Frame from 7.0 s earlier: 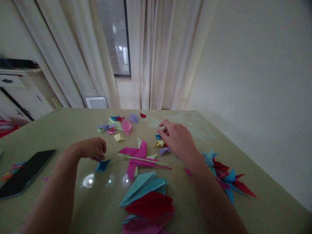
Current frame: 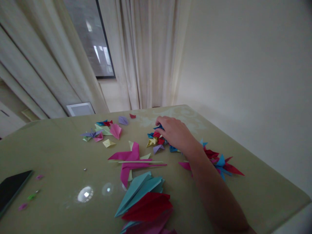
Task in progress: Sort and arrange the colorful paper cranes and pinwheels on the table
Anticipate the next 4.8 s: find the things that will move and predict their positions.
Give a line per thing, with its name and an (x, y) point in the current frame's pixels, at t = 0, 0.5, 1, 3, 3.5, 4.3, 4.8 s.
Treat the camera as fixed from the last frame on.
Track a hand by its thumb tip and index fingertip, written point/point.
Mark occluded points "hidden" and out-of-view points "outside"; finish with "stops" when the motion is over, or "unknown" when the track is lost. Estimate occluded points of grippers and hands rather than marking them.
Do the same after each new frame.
pink paper airplane: (116, 131) (116, 131) (116, 131) (119, 132) (121, 141) (102, 153) (108, 141)
light green paper airplane: (104, 130) (104, 130) (104, 130) (106, 130) (103, 137) (72, 173) (88, 166)
purple paper airplane: (123, 120) (123, 120) (123, 120) (120, 120) (108, 128) (82, 151) (68, 155)
blue paper boat: (101, 124) (101, 124) (101, 124) (100, 121) hidden hidden (66, 163)
small pink paper boat: (98, 138) hidden hidden (104, 139) (100, 145) (89, 179) (89, 179)
small red origami: (133, 116) (133, 116) (133, 116) hidden hidden (84, 139) (90, 133)
right hand: (157, 129)/(157, 127) (163, 129)/(162, 129) (152, 125)/(150, 122) (112, 118)/(114, 115) (103, 131)/(102, 126) (83, 143)/(84, 137) (131, 135)/(128, 124)

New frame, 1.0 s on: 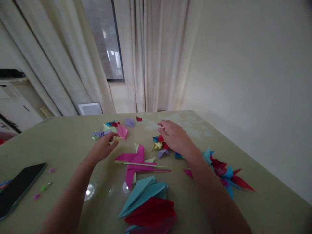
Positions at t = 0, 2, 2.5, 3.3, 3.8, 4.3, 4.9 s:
pink paper airplane: (122, 132) (125, 133) (126, 142) (107, 153) (114, 141) (126, 145) (134, 173)
pink paper airplane: hidden hidden hidden hidden (116, 146) (114, 147) (111, 149)
light green paper airplane: (110, 129) (113, 130) (110, 137) (83, 170) (99, 164) stops
purple paper airplane: (130, 122) (127, 122) (115, 128) (92, 149) (79, 152) stops
blue paper boat: (110, 124) (108, 121) hidden hidden (77, 159) stops
small pink paper boat: hidden (110, 139) (106, 144) (95, 177) stops
small red origami: (139, 119) hidden hidden (94, 138) (102, 133) stops
left hand: (121, 141)/(120, 137) (106, 124)/(103, 121) (106, 128)/(111, 128) (88, 147)/(92, 143) (107, 142)/(110, 143) (129, 145)/(132, 147) (111, 134)/(114, 135)
right hand: (159, 129)/(157, 126) (119, 119)/(122, 117) (110, 131)/(110, 126) (94, 142)/(95, 136) (139, 138)/(137, 127) (140, 136)/(134, 128) (143, 162)/(146, 167)

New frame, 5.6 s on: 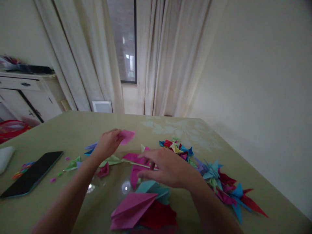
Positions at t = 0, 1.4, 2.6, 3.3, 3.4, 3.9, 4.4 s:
pink paper airplane: (126, 136) (149, 208) stops
light green paper airplane: (111, 161) (128, 151) (134, 205) stops
purple paper airplane: (92, 147) (92, 147) (92, 147) (110, 147) (112, 141) (142, 143) (141, 141)
red paper boat: hidden hidden (135, 145) (168, 144) (167, 142) hidden hidden
left hand: (122, 138)/(122, 140) (132, 146)/(133, 148) (137, 140)/(137, 141) (105, 146)/(108, 146) (107, 140)/(110, 140) (139, 143)/(142, 139) (131, 139)/(131, 140)
right hand: (136, 178)/(139, 164) (140, 150)/(140, 136) (135, 154)/(139, 138) (165, 143)/(166, 136) (160, 145)/(160, 137) (147, 145)/(146, 144) (149, 142)/(148, 143)

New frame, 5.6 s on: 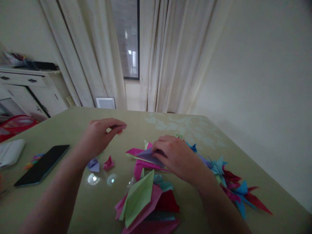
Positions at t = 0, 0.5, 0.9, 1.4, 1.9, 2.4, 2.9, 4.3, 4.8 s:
purple paper airplane: (149, 157) (141, 202) (148, 195) stops
blue paper boat: hidden (101, 148) (115, 139) (157, 142) (177, 145) hidden hidden hidden hidden
small pink paper boat: (108, 164) (108, 164) (108, 164) (108, 164) (109, 160) (154, 143) (176, 148) hidden hidden
purple paper crane: (94, 165) (94, 165) (94, 165) (94, 165) (94, 165) (94, 164) (95, 164) (238, 177) (245, 185)
small light green origami: (79, 157) (79, 157) (79, 157) (79, 157) (79, 157) (79, 157) hidden (84, 156) (122, 133)
left hand: (124, 128)/(126, 129) (103, 145)/(105, 141) (119, 136)/(120, 134) (124, 141)/(124, 138) (109, 155)/(113, 157) (143, 143)/(146, 138) (94, 157)/(90, 155) (90, 157)/(87, 153) (120, 141)/(119, 136)
right hand: (153, 154)/(153, 157) (142, 193)/(141, 192) (133, 165)/(138, 154) (157, 146)/(158, 144) (173, 131)/(175, 130) (150, 144)/(152, 143) (172, 136)/(176, 132) (240, 180)/(236, 178) (234, 174)/(232, 169)

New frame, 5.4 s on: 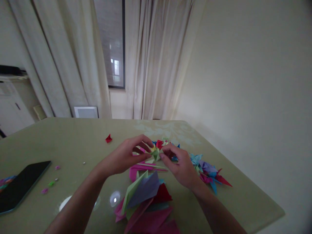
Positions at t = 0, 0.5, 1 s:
small light green origami: (156, 154) (163, 147) (168, 142)
left hand: (149, 152)/(150, 146) (111, 144)/(110, 136) (114, 143)/(114, 143)
right hand: (161, 152)/(161, 155) (153, 145)/(153, 142) (140, 169)/(140, 162)

